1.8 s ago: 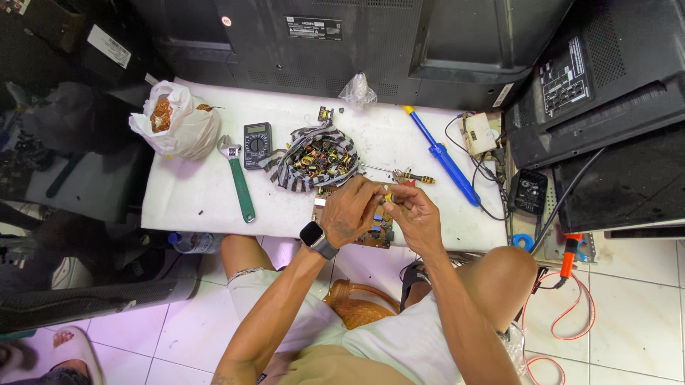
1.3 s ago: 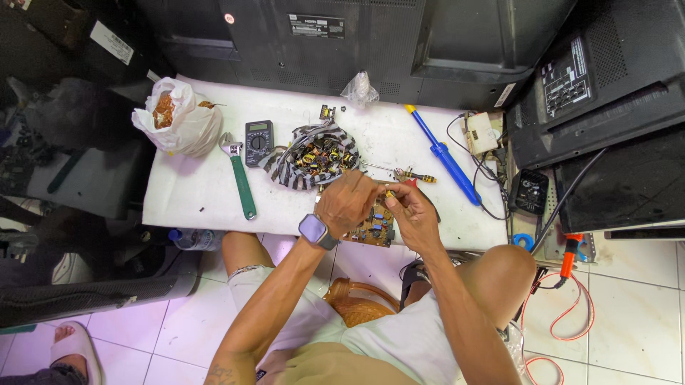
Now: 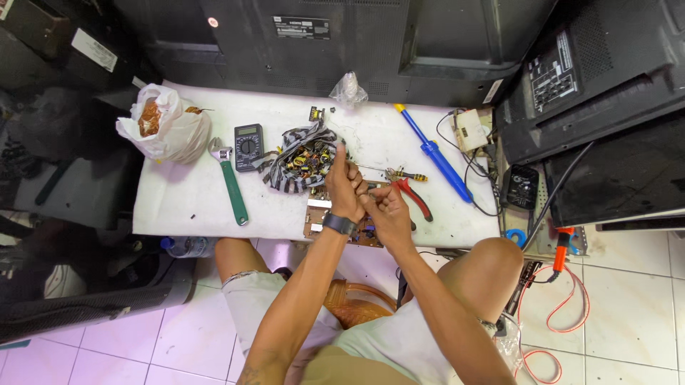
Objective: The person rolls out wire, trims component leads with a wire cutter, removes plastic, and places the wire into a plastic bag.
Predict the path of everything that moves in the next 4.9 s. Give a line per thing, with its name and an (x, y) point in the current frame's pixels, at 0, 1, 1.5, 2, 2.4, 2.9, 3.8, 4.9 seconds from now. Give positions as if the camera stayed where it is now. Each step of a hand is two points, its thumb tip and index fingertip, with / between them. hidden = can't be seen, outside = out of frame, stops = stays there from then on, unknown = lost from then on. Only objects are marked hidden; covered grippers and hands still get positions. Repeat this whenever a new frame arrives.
small yellow transformer coil: (369, 192) (360, 191) (358, 205) (380, 208) (375, 222) (352, 235) (376, 198) (360, 200)
left hand: (341, 148)/(349, 175) (336, 133)/(344, 160) (334, 130)/(337, 159) (356, 152)/(356, 169) (380, 187)/(373, 194) (306, 153)/(317, 176) (375, 173)/(348, 191) (352, 154)/(333, 174)
right hand: (363, 197)/(371, 193) (359, 195)/(363, 191) (361, 204)/(362, 198) (375, 210)/(380, 202) (372, 223)/(381, 215) (350, 236)/(354, 228) (380, 194)/(379, 197) (360, 203)/(359, 191)

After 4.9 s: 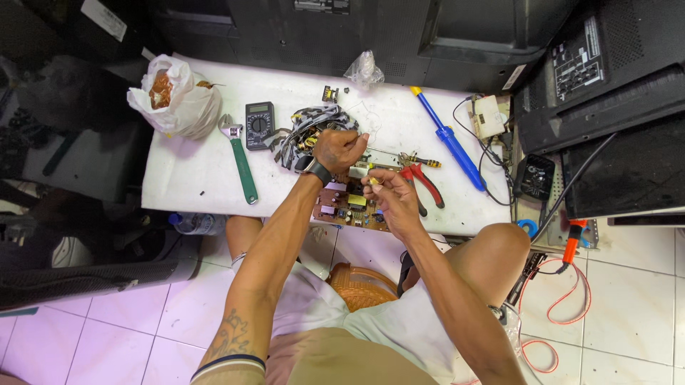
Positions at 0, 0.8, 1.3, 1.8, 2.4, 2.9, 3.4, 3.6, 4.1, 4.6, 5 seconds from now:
small yellow transformer coil: (372, 182) (366, 190) (370, 184) (399, 170) (392, 172) (374, 180) (399, 203) (413, 209) (418, 215) (412, 202) (403, 189)
thin copper wire strand: (368, 156) (362, 159) (367, 160) hidden hidden (381, 124) (402, 184) hidden hidden hidden hidden
left hand: (366, 134)/(346, 154) (358, 132)/(340, 155) (376, 124)/(353, 149) (333, 123)/(324, 123) (385, 153)/(364, 164) (373, 125)/(366, 145) (413, 155)/(401, 166) (427, 167)/(414, 179) (440, 173)/(424, 166) (423, 197)/(407, 209) (409, 180)/(390, 196)
right hand: (373, 185)/(371, 173) (367, 187)/(371, 180) (373, 182)/(375, 178) (399, 170)/(405, 167) (390, 175)/(399, 171) (375, 183)/(384, 179) (396, 204)/(404, 199) (409, 215)/(415, 208) (418, 223)/(423, 214) (410, 202)/(415, 194) (403, 191)/(407, 184)

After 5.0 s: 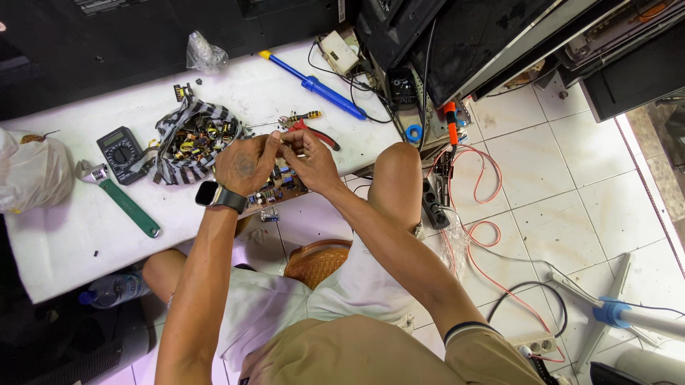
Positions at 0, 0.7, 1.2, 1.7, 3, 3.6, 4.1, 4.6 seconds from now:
small yellow transformer coil: (281, 143) (271, 135) (264, 136) (254, 146) (259, 157) (254, 162) (260, 148) (256, 142)
left hand: (274, 129)/(273, 155) (268, 116)/(259, 142) (248, 112)/(237, 133) (233, 111)/(235, 141) (231, 108)/(221, 140) (209, 108)/(210, 139) (168, 142)/(154, 124) (231, 157)/(239, 156)
right hand: (281, 144)/(283, 137) (269, 140)/(276, 137) (265, 132)/(266, 135) (255, 145)/(256, 139) (255, 145)/(260, 158) (254, 159)/(253, 154) (262, 142)/(253, 142) (257, 130)/(246, 134)

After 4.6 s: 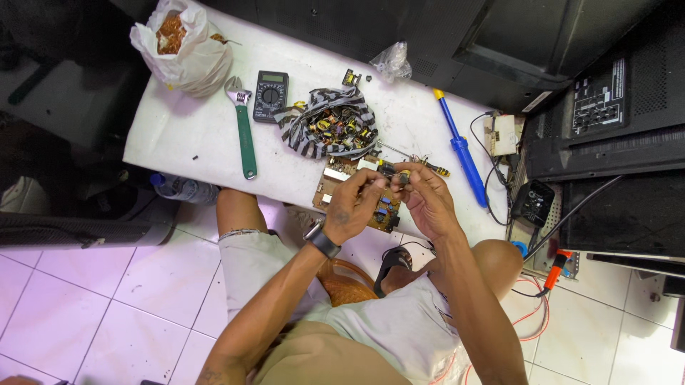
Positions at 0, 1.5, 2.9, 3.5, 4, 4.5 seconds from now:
small yellow transformer coil: (402, 179) (400, 186) (384, 181) (371, 179) (371, 174) (339, 165)
red-handled wire cutter: (425, 180) (425, 180) (425, 180) hidden hidden (409, 171)
left hand: (380, 182)/(384, 184) (394, 186)/(390, 176) (383, 187)/(381, 175) (369, 178)/(377, 175) (365, 180)/(376, 171) (333, 173)/(344, 159)
right hand: (414, 172)/(398, 165) (405, 181)/(396, 179) (394, 181)/(392, 175) (416, 165)/(413, 162) (405, 160)/(405, 156) (395, 170)/(406, 155)

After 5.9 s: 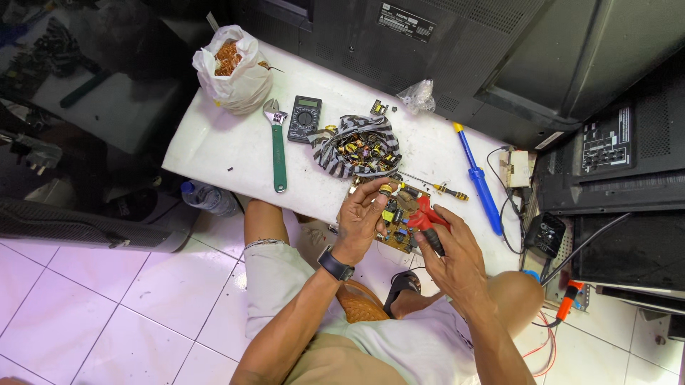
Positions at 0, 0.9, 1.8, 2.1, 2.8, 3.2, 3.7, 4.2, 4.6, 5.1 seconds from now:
small yellow transformer coil: (385, 190) (386, 195) (385, 187) (387, 188) (388, 190) (391, 192) (392, 196) (388, 199) (390, 195) (406, 185)
red-handled wire cutter: (424, 217) (425, 215) (421, 214) (421, 213) (419, 215) (424, 217) (414, 230) (415, 230) (411, 222) (434, 205)
left hand: (381, 197)/(385, 180) (384, 200)/(387, 183) (378, 194)/(388, 180) (381, 196)/(388, 179) (384, 199)/(388, 182) (389, 199)/(390, 183) (379, 194)/(394, 185) (377, 196)/(394, 192) (382, 198)/(394, 188) (395, 186)/(401, 180)
right hand: (419, 230)/(423, 227) (424, 231)/(438, 227) (412, 230)/(427, 240) (412, 228)/(426, 233) (410, 231)/(425, 230) (416, 230)/(435, 238) (402, 245)/(407, 269) (406, 248)/(418, 270) (401, 235)/(409, 259) (422, 218)/(428, 217)

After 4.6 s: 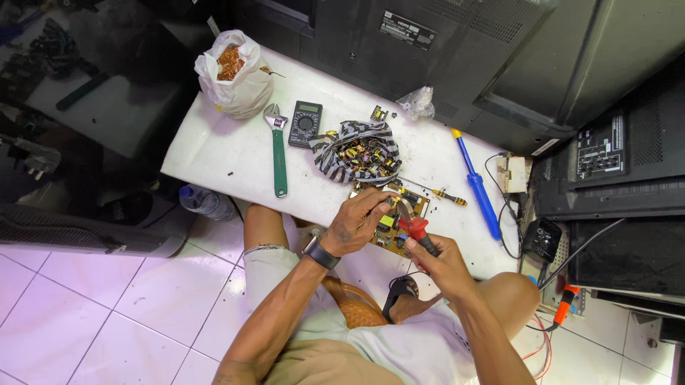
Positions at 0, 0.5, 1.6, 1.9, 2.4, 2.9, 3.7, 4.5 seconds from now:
small yellow transformer coil: (394, 199) (408, 190) (550, 262) (558, 278) (527, 252) (475, 210) (448, 207) (430, 192)
red-handled wire cutter: (413, 226) (434, 209) (437, 190) stops
left hand: (386, 202)/(398, 192) (398, 191)/(403, 185) (533, 258)/(539, 253) (544, 276)/(540, 267) (510, 249)/(521, 244) (462, 209)/(467, 197) (441, 203)/(448, 196) (425, 194)/(425, 191)
right hand: (404, 239)/(412, 262) (424, 222)/(429, 221) (558, 266)/(566, 260) (580, 283)/(573, 276) (553, 250)/(542, 244) (498, 210)/(511, 195) (461, 203)/(452, 204) (617, 348)/outside

